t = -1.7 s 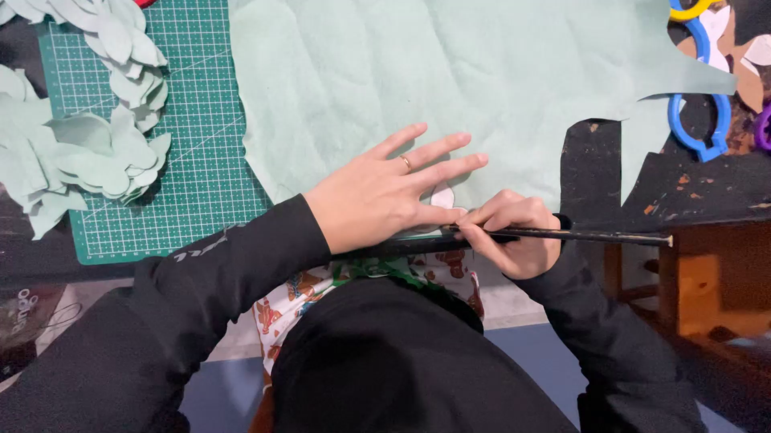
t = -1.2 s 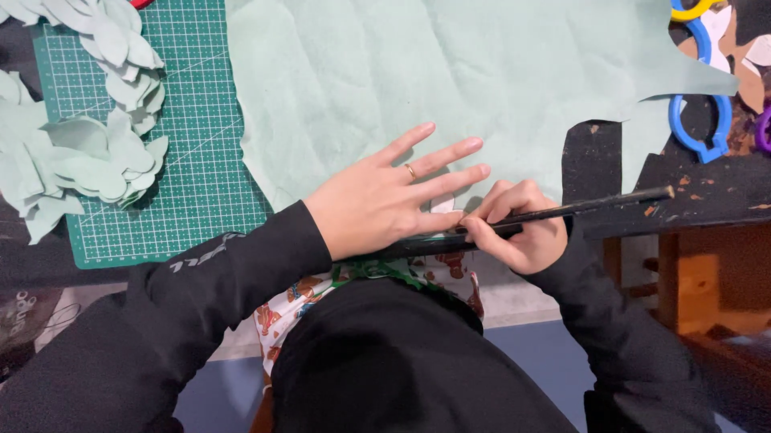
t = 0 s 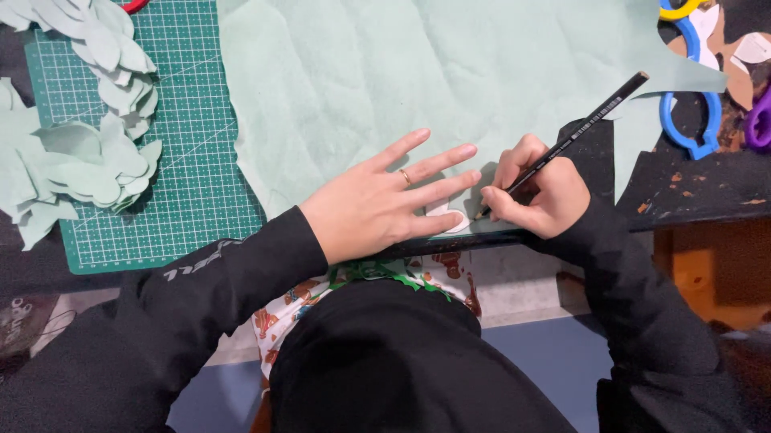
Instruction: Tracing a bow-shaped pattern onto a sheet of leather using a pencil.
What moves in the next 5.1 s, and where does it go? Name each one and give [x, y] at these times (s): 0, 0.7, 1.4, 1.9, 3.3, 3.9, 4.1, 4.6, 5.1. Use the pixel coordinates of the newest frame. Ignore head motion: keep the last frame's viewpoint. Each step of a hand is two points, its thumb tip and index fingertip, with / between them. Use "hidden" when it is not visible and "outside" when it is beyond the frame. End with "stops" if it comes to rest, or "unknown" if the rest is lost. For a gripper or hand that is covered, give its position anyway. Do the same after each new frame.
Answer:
black pencil: [561, 146] [528, 242] [530, 237] [542, 198] [537, 243] [481, 300] [478, 300] [495, 284] [516, 241]
left hand: [417, 221]/[449, 215] [432, 237]/[438, 219] [431, 236]/[433, 216] [431, 238]/[436, 217] [388, 237]/[409, 229] [394, 242]/[411, 233] stops
right hand: [488, 195]/[514, 185] [444, 238]/[463, 230] [444, 237]/[454, 242] [457, 220]/[481, 211] [452, 240]/[480, 227] [408, 260]/[432, 262] [406, 261]/[430, 261] [417, 254]/[441, 252] [435, 239]/[458, 231]

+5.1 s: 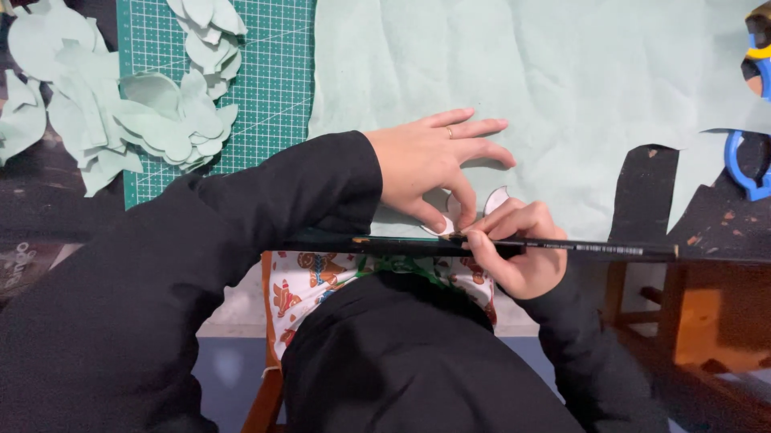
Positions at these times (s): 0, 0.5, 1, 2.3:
black pencil: [560, 245] [568, 218] [590, 231] [561, 250]
left hand: [436, 234]/[453, 226] [433, 235]/[453, 226] [434, 228]/[461, 208] [470, 407]/[497, 419]
right hand: [474, 234]/[502, 229] [483, 226]/[510, 219] [508, 225]/[537, 219] [525, 222]/[534, 212]

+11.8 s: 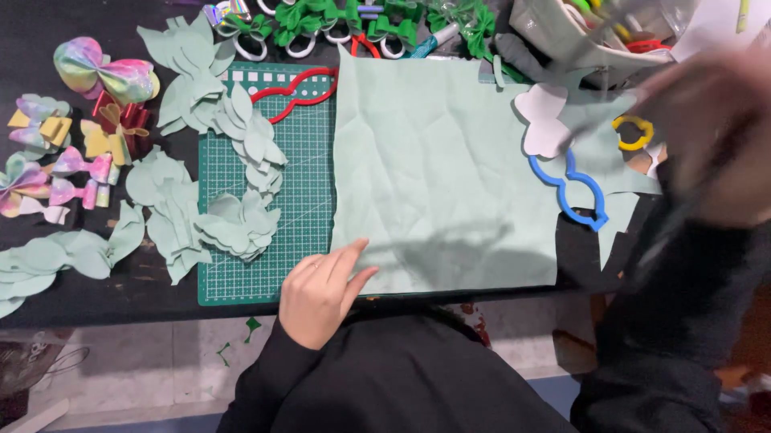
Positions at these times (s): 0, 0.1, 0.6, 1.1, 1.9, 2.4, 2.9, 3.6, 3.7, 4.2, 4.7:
black pencil: hidden [541, 268] [524, 171] [752, 168] [552, 156] [543, 154] [538, 187] [530, 244] [527, 243] [505, 215] [310, 90]
grey plastic bow cutter: hidden [468, 215] [431, 257] [434, 258] [426, 242] [429, 242] [427, 245] [419, 231] [417, 230] [403, 233] [395, 239]
large white rounded bow template: [542, 119] [542, 119] [542, 119] [542, 119] [542, 119] [515, 122] hidden hidden hidden hidden hidden
left hand: [373, 272]/[361, 240] [389, 272]/[365, 215] [370, 257]/[372, 253] [372, 258]/[372, 242] [385, 272]/[360, 209] [385, 271]/[364, 213] [381, 272]/[362, 214] [360, 271]/[330, 209] [360, 273]/[329, 209] [358, 275]/[328, 214] [352, 280]/[322, 220]

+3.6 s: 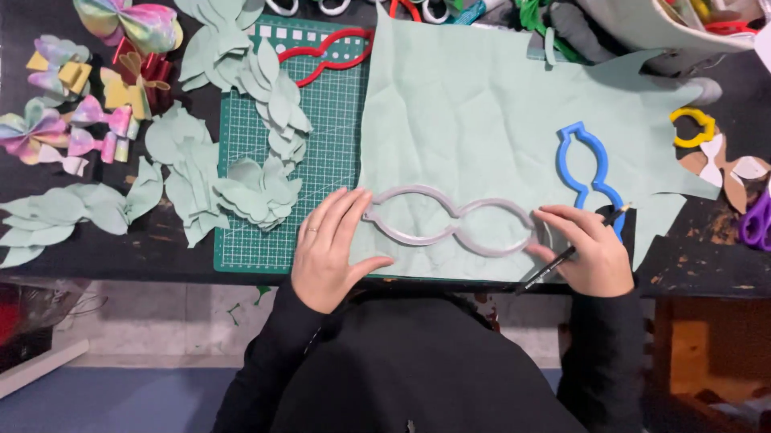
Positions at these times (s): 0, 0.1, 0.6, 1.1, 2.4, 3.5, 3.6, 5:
black pencil: [573, 248] [569, 245] [556, 217] [349, 55] outside [390, 19] [389, 14] [653, 227]
grey plastic bow cutter: [455, 223] [453, 221] [440, 225] [432, 232] [437, 223] [440, 227] [440, 226] [453, 222]
red plastic bow cutter: [323, 55] [323, 55] [323, 55] [318, 65] outside outside stops
small orange-red plastic bow cutter: [405, 11] [405, 11] [405, 11] [405, 11] [405, 11] outside hidden hidden
left hand: [389, 259]/[364, 193] [389, 261]/[364, 193] [387, 263]/[362, 197] [381, 268]/[356, 205] [379, 267]/[364, 206] [380, 268]/[364, 208] [381, 267]/[365, 207] [391, 264]/[376, 202]
right hand: [527, 247]/[539, 209] [529, 239]/[538, 208] [510, 208]/[519, 171] [346, 81]/[324, 41] outside [396, 21]/outside [394, 18]/outside [603, 214]/[663, 167]

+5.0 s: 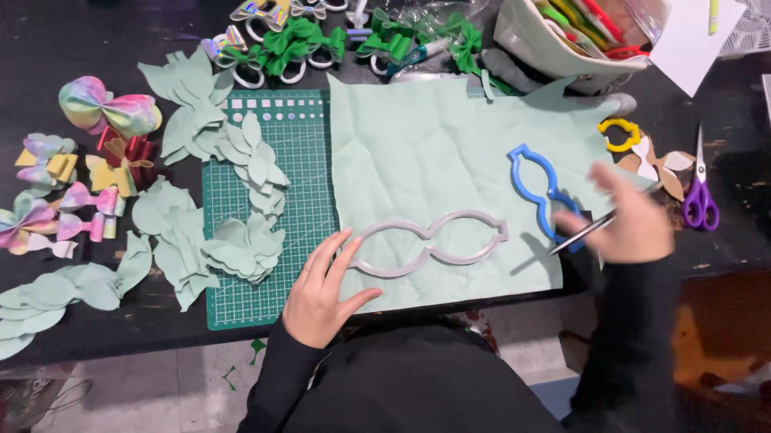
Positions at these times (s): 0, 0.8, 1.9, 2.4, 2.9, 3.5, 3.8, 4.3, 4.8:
black pencil: [602, 220] [729, 21] [675, 154] [684, 141] [693, 130] [663, 172] [634, 180] [550, 201] [497, 256]
yellow plastic bow cutter: [618, 133] [618, 133] [627, 132] hidden hidden [567, 2] [567, 2] hidden hidden
left hand: [378, 291]/[356, 236] [375, 291]/[353, 237] [375, 292]/[351, 238] [374, 295]/[353, 242] [375, 294]/[354, 240] [369, 295]/[349, 242] [371, 299]/[350, 245] [375, 298]/[339, 239] [388, 307]/[353, 230]
right hand: [559, 216]/[598, 168] [709, 43]/[722, 21] [651, 153]/[654, 133] unknown

